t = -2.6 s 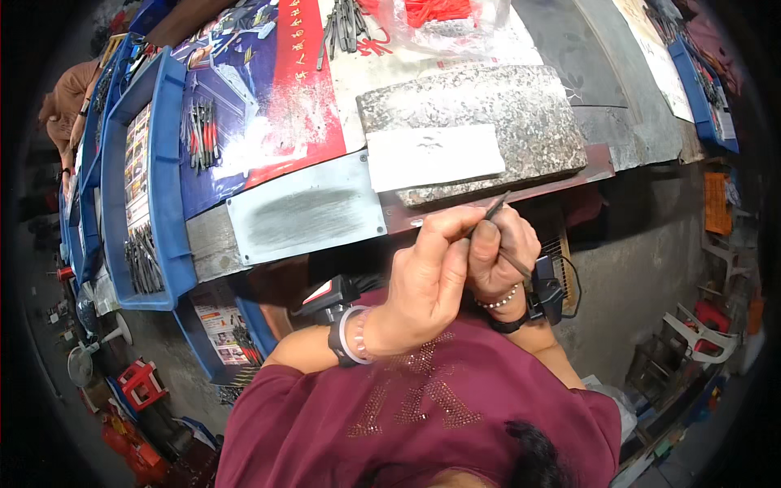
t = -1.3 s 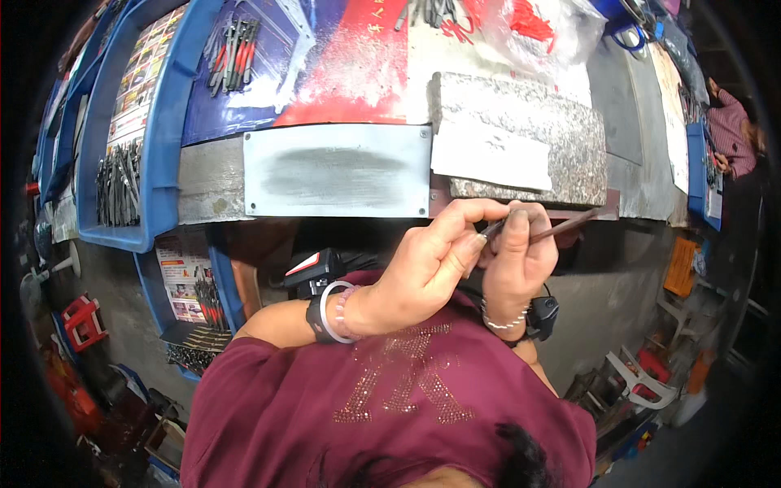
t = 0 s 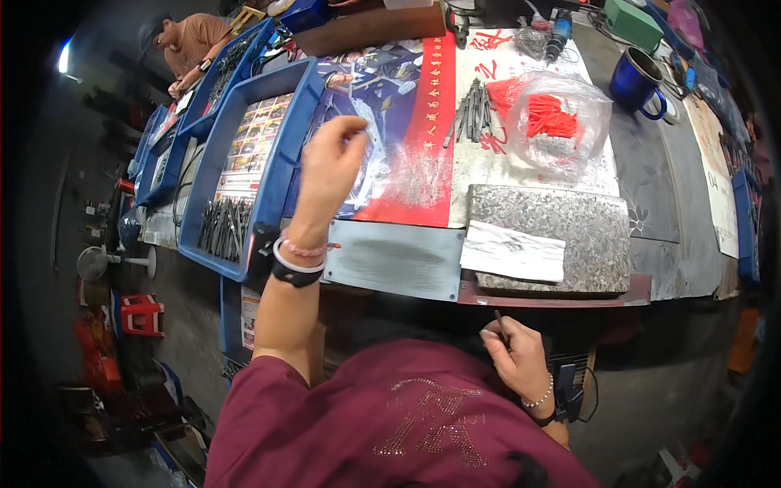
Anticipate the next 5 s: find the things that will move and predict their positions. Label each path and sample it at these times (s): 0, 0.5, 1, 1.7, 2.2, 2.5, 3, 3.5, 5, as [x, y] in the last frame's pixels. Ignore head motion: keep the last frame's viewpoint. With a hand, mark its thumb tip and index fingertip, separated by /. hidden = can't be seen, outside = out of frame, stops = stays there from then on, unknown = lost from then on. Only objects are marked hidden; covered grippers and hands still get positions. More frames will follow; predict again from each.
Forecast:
screwdriver with black and red handle: [508, 339] [489, 349] [544, 305] [608, 241] [545, 122] [568, 120] [556, 275] [520, 300] [492, 362]
black eyeglass temple: hidden hidden [481, 228] [422, 290] [398, 304] [408, 308] [444, 314] [451, 323] [459, 323]
red rubber insert: hidden hidden hidden hidden hidden hidden [517, 260] [476, 313] [464, 315]
left hand: [364, 136]/[363, 127] [440, 126]/[435, 108] [454, 263]/[460, 216] [393, 273]/[397, 252] [378, 285]/[386, 272] [391, 284]/[403, 273] [444, 285]/[458, 279] [464, 287]/[472, 291] [457, 293]/[472, 293]
right hand: [484, 337]/[489, 335] [471, 350]/[476, 345] [518, 294]/[511, 268] [568, 220]/[565, 214] [555, 134]/[549, 124] [561, 132]/[566, 122] [514, 275]/[512, 254] [484, 308]/[481, 282] [467, 341]/[470, 318]

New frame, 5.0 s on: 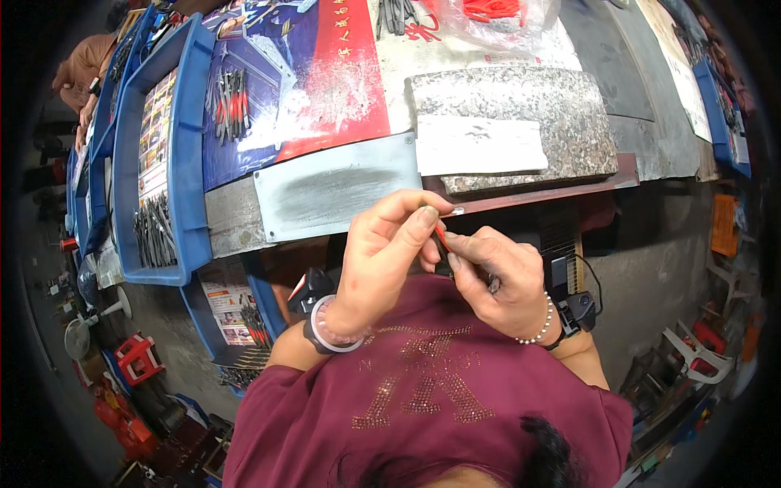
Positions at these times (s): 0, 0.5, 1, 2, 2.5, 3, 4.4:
screwdriver with black and red handle: [493, 283] [522, 306] [578, 177] [606, 187] [556, 175] [559, 171] [588, 166]
black eyeglass temple: [439, 246] [472, 246] [465, 150] [485, 168] stops
red rubber insert: [442, 234] [475, 247] [451, 150] [492, 168] [484, 173] stops
left hand: [426, 209]/[444, 205] [461, 239]/[467, 232] [419, 156]/[418, 147] [462, 180]/[466, 169] [460, 184]/[466, 170] [450, 180]/[452, 167] [443, 186]/[444, 174]
right hand: [454, 265]/[451, 236] [499, 265]/[490, 244] [555, 162]/[550, 147] [645, 177]/[569, 157] [520, 161]/[514, 157] [520, 148]/[513, 155] [623, 153]/[551, 136]

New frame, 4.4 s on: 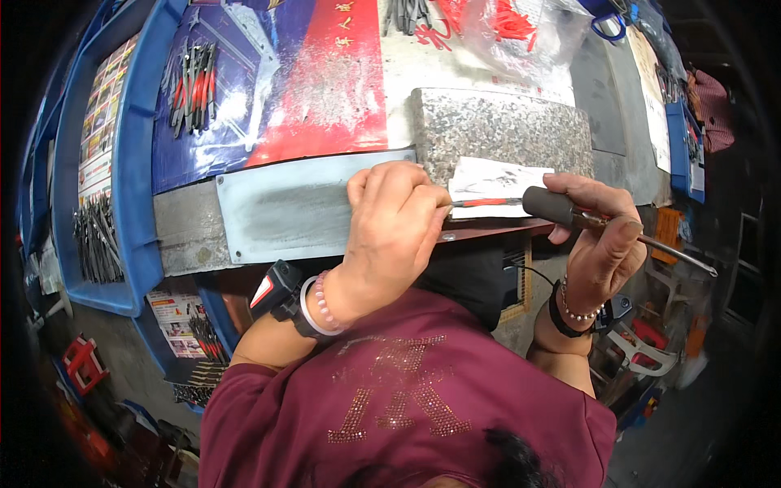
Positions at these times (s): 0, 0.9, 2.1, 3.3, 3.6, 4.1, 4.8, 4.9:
screwdriver with black and red handle: [600, 224] [602, 225] [518, 284] [514, 260] [492, 266] [495, 244] [459, 268] [456, 273]
black eyeglass temple: [486, 203] [483, 201] [500, 246] [482, 256] [475, 237] [228, 81] hidden hidden
left hand: [436, 210]/[443, 200] [432, 212]/[437, 201] [474, 280]/[488, 245] [470, 274]/[483, 238] [456, 264]/[470, 219] [229, 87]/[232, 73] [207, 76]/[190, 46] [208, 76]/[190, 47]
right hand: [637, 225]/[565, 184] [619, 212]/[566, 194] [486, 250]/[489, 252] [497, 251]/[485, 252] [466, 236]/[468, 242] [468, 237]/[445, 243] [436, 276]/[437, 269] [433, 281]/[433, 272]

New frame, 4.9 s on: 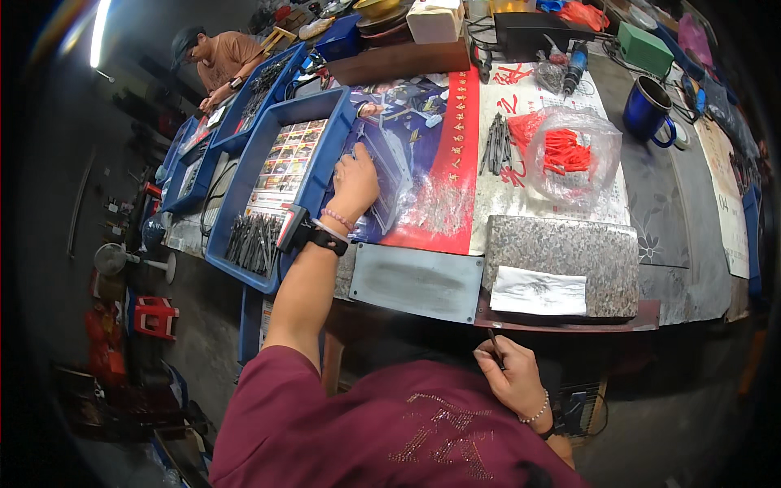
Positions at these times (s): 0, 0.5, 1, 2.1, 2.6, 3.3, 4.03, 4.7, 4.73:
screwdriver with black and red handle: [499, 356] [486, 367] [476, 367] [465, 358] [422, 363] [427, 358] [381, 340] [393, 345] [393, 345]
bunch of black and red eyeglass temples: [351, 173] [352, 164] [355, 158] [278, 299] [266, 342] [291, 351] stops
left hand: [367, 175]/[356, 149] [369, 173]/[356, 148] [367, 172]/[353, 137] [300, 302]/[292, 287] [275, 335]/[273, 332] [294, 346]/[281, 341] [286, 351]/[281, 348] stops
right hand: [479, 357]/[483, 352] [467, 370]/[471, 365] [461, 375]/[465, 368] [445, 367]/[454, 364] [408, 372]/[415, 366] [412, 367]/[419, 362] [368, 352]/[377, 352] [379, 357]/[386, 356] [379, 357]/[385, 356]

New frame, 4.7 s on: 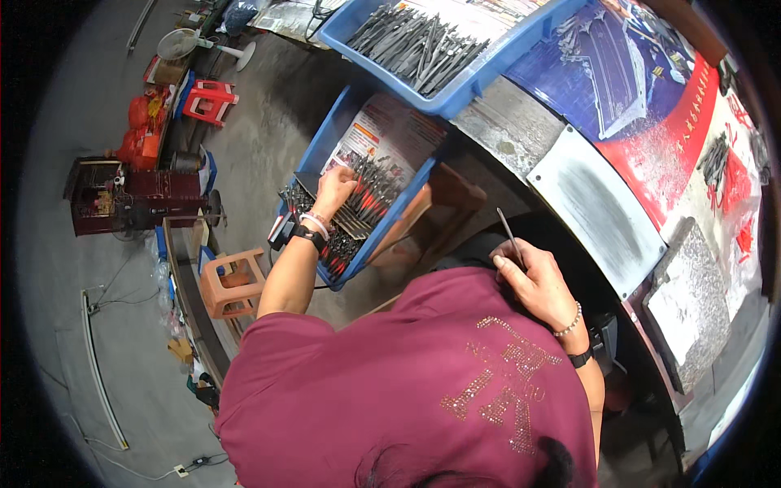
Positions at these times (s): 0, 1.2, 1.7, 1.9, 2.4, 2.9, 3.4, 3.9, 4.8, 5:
screwdriver with black and red handle: [519, 255] [578, 314] [609, 355] [618, 362] [743, 284] [728, 208] [717, 366] [665, 361] [635, 358] [621, 360]
black eyeglass temple: hidden hidden hidden hidden [687, 127] [591, 238] [611, 299] [620, 330] [616, 313] [619, 309]
red rubber insert: hidden hidden hidden hidden hidden hidden [713, 330] [650, 335] [629, 304] [626, 304]
left hand: [354, 182]/[351, 175] [660, 178]/[667, 171] [693, 142]/[685, 134] [687, 141]/[678, 130] [680, 123]/[676, 122] [587, 225]/[595, 218] [615, 285]/[620, 280] [639, 306]/[635, 316] [635, 266]/[634, 284] [635, 269]/[633, 286]
right hand: [499, 260]/[500, 259] [556, 309]/[546, 309] [598, 347]/[588, 340] [607, 353]/[599, 348] [736, 283]/[736, 282] [725, 221]/[725, 221] [711, 338]/[725, 316] [662, 334]/[669, 313] [627, 322]/[631, 308] [613, 324]/[632, 310]

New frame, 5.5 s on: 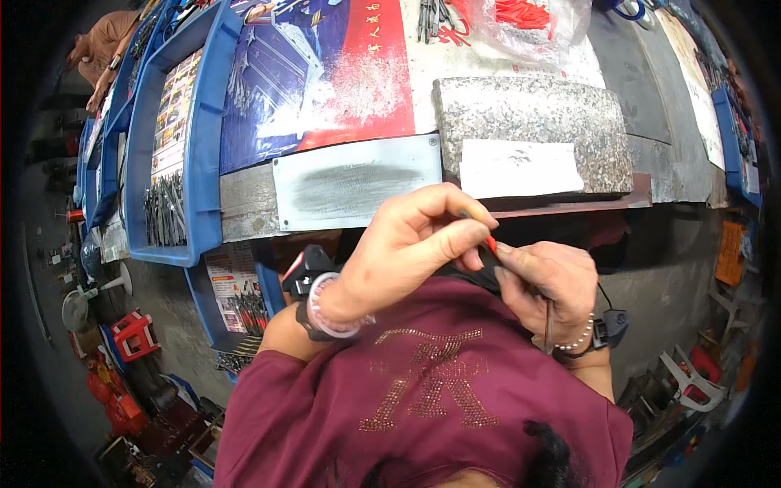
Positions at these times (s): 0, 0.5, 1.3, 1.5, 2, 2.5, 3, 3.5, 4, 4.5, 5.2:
screwdriver with black and red handle: [547, 305] [638, 231] [539, 196] [594, 201] [599, 193] [544, 182] [629, 214] [574, 235] [570, 242] [550, 234] [544, 236]
black eyeglass temple: [488, 248] [512, 178] [480, 185] [491, 185] [500, 183] [483, 182] [508, 182] [517, 189] [512, 188] [509, 214] [499, 227]
red rubber insert: [492, 244] [519, 178] [502, 183] [498, 184] [503, 183] [504, 182] [505, 182] [515, 189] [508, 187] [502, 216] [500, 226]
left hand: [476, 226]/[487, 224] [495, 181]/[495, 173] [462, 188]/[467, 177] [463, 189]/[466, 177] [465, 189]/[469, 181] [463, 187]/[467, 179] [463, 188]/[467, 179] [460, 198]/[465, 188] [451, 197]/[450, 189] [449, 222]/[450, 218] [452, 242]/[458, 231]
right hand: [502, 267]/[498, 244] [678, 232]/[626, 178] [537, 151]/[519, 148] [526, 175]/[519, 159] [601, 169]/[554, 168] [523, 161]/[507, 157] [637, 193]/[586, 186] [573, 215]/[549, 207] [550, 218]/[536, 197] [531, 217]/[521, 201] [546, 204]/[516, 213]

